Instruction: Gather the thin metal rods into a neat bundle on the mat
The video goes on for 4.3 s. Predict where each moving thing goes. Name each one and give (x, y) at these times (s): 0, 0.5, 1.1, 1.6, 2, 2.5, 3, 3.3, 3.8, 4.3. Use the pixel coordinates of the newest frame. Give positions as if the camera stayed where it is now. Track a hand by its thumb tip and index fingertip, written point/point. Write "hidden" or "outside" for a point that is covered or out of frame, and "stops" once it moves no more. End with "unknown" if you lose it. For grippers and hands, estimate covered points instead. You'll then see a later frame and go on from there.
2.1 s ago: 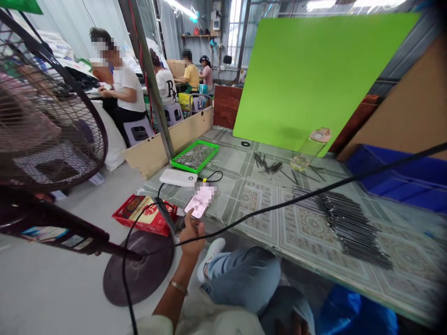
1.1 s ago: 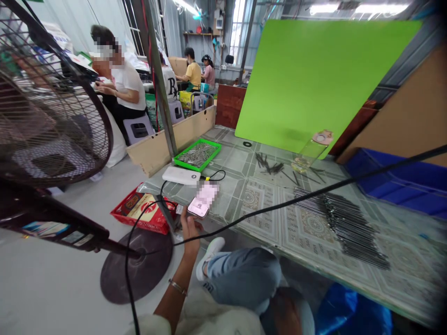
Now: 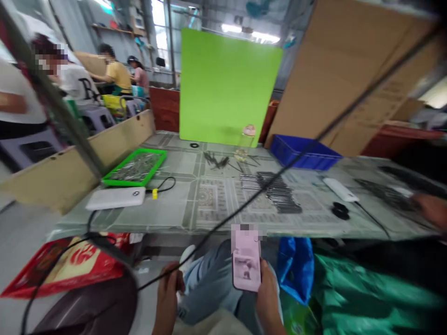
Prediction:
smartphone with lit pink screen: (246, 258) (249, 282) (158, 258) (141, 252) (145, 248) (139, 247) (141, 248) (137, 243) (127, 237) hidden
right hand: (259, 261)/(248, 259) (290, 298)/(251, 283) (189, 264)/(178, 230) (155, 263)/(171, 220) (146, 241)/(164, 207) (141, 266)/(158, 210) (146, 272)/(134, 240) (177, 294)/(183, 256) (220, 224)/(221, 218) (164, 237)/(158, 219)

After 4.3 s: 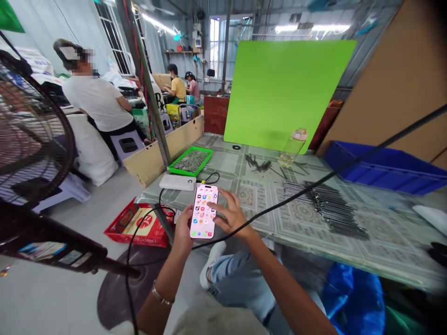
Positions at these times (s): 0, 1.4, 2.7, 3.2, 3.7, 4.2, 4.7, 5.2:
smartphone with lit pink screen: hidden (198, 205) (219, 227) (218, 225) (218, 225) (220, 224) (218, 225) (215, 225)
right hand: (213, 219)/(209, 204) (238, 201)/(241, 195) (224, 241)/(239, 208) (225, 245)/(237, 206) (224, 246)/(237, 207) (226, 244)/(239, 207) (223, 249)/(236, 206) (220, 251)/(232, 205)

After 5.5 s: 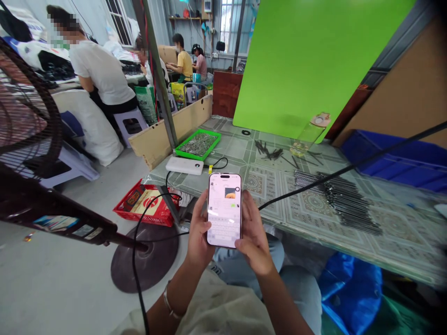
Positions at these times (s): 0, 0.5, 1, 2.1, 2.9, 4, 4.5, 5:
smartphone with lit pink screen: (224, 210) (204, 196) (211, 187) stops
left hand: (212, 221)/(207, 191) (199, 188)/(197, 184) (202, 180)/(200, 177) (204, 197)/(203, 191) (211, 206)/(201, 190) (211, 208)/(201, 189) (200, 199)/(199, 184) (199, 200)/(201, 189)
right hand: (233, 237)/(245, 195) (310, 222)/(315, 218) (297, 202)/(296, 196) (214, 201)/(207, 191) (215, 202)/(210, 196) (218, 201)/(213, 199) (221, 200)/(215, 196) (220, 199)/(214, 195)

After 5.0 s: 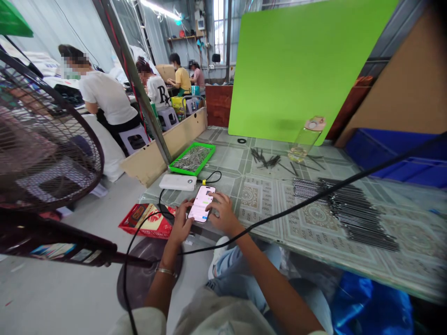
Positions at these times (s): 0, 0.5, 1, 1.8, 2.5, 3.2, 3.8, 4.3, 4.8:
right hand: (212, 216)/(206, 212) (210, 219)/(205, 219) (221, 216)/(215, 217) (286, 212)/(278, 210) (286, 213)/(278, 212) (287, 211)/(280, 211) (214, 217)/(205, 207) (210, 220)/(203, 209) (210, 220)/(203, 210)

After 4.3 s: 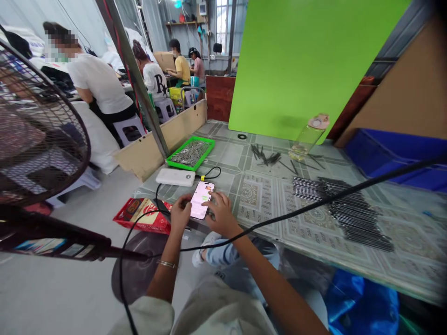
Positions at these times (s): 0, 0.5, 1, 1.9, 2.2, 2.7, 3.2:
right hand: (208, 217)/(201, 206) (208, 217)/(201, 206) (203, 218)/(196, 205) (211, 218)/(203, 209) (211, 218)/(204, 208) (210, 221)/(202, 216) (207, 219)/(199, 207)

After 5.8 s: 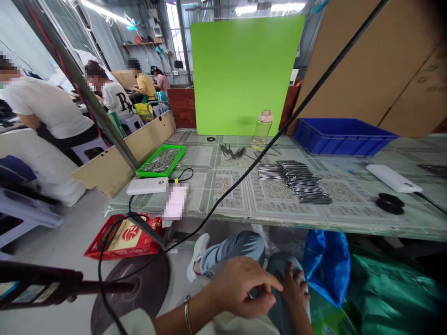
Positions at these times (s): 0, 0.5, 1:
left hand: (272, 299)/(282, 292) (271, 306)/(277, 298) (251, 300)/(253, 299)

